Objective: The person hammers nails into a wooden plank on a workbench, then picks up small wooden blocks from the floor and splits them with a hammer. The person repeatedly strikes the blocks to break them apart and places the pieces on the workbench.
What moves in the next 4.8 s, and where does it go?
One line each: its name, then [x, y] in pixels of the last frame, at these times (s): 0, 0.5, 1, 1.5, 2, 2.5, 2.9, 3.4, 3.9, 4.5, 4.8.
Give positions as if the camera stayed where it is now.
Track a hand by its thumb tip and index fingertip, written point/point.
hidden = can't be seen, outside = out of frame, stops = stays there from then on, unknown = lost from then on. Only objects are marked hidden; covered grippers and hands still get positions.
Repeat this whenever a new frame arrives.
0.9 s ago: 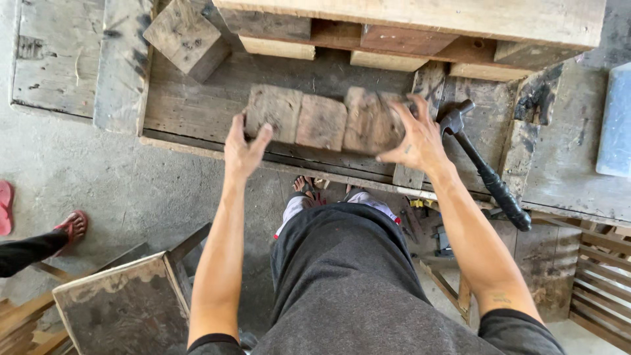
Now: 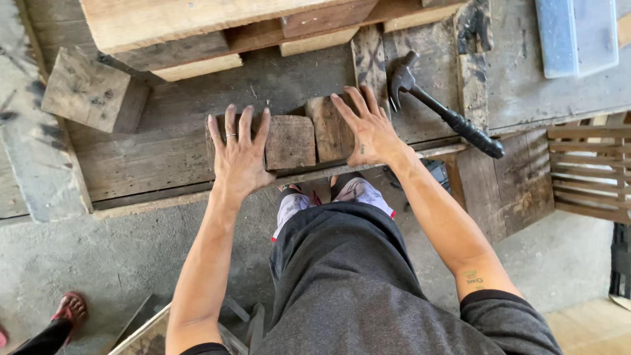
grey wooden block: [237, 143] [233, 143] [220, 148] [216, 143] [219, 159] [234, 152] stops
small reddish-brown wooden block: [290, 142] [290, 142] [290, 142] [290, 142] [400, 110] [436, 115] [442, 112] [435, 111] [436, 124] [440, 123] [440, 120]
claw hammer with black grip: [441, 110] [435, 106] [509, 94] [523, 87] stops
left hand: [271, 179]/[264, 111] [272, 180]/[261, 106] [256, 183]/[239, 113] [224, 179]/[201, 111] [222, 193]/[198, 133] [225, 183]/[215, 122] [321, 143]/[288, 93] [330, 122]/[292, 101] [335, 120]/[309, 105] [421, 170]/[402, 140] [433, 165]/[412, 129]
right hand: [355, 164]/[335, 94] [419, 121]/[439, 91] [494, 107]/[505, 93] [306, 185]/[286, 114] [403, 151]/[415, 79] [447, 140]/[444, 84] [444, 150]/[477, 80] [442, 144]/[447, 76] [447, 151]/[448, 93] [472, 150]/[484, 90] [449, 152]/[458, 116]

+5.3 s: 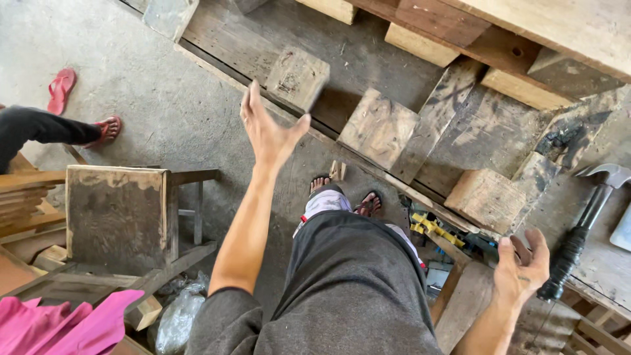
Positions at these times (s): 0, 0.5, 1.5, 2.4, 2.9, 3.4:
grey wooden block: [297, 79] [306, 85] [308, 79] [319, 76] [321, 73] [321, 79]
claw hammer with black grip: [582, 232] [582, 232] [596, 236] [332, 143] [345, 133] [404, 175]
left hand: [310, 119]/[266, 84] [321, 122]/[275, 77] [308, 115]/[287, 54] [319, 119]/[295, 51] [322, 114]/[295, 44] [310, 116]/[306, 41]
right hand: [504, 241]/[533, 230] [490, 254]/[522, 252] [571, 210]/[629, 232] [341, 159]/[355, 154] [348, 143]/[358, 144] [404, 183]/[404, 189]

